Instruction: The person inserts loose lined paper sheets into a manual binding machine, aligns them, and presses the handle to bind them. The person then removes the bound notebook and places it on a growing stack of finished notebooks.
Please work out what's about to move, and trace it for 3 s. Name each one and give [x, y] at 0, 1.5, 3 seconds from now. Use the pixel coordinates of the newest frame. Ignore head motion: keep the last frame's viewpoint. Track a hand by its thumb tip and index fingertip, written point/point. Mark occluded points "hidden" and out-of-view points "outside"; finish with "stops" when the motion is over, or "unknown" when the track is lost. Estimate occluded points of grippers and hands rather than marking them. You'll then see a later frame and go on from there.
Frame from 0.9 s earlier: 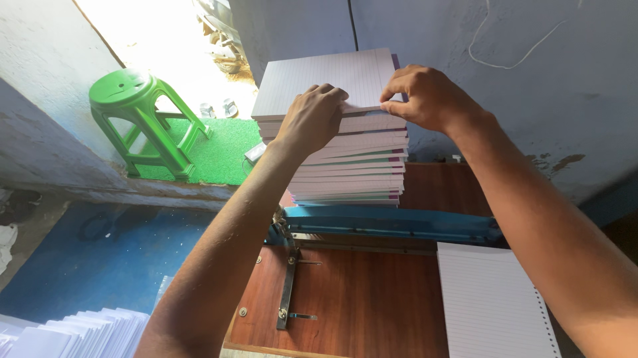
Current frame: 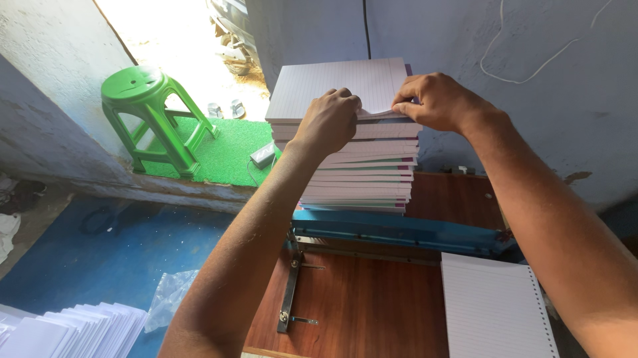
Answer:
bunch of lined paper sheets: [339, 87] [338, 86] [345, 111]
left hand: [350, 112]/[353, 111] [355, 103]/[354, 103] [242, 80]/[236, 70]
right hand: [397, 109]/[397, 108] [395, 85]/[396, 79] [455, 79]/[466, 84]

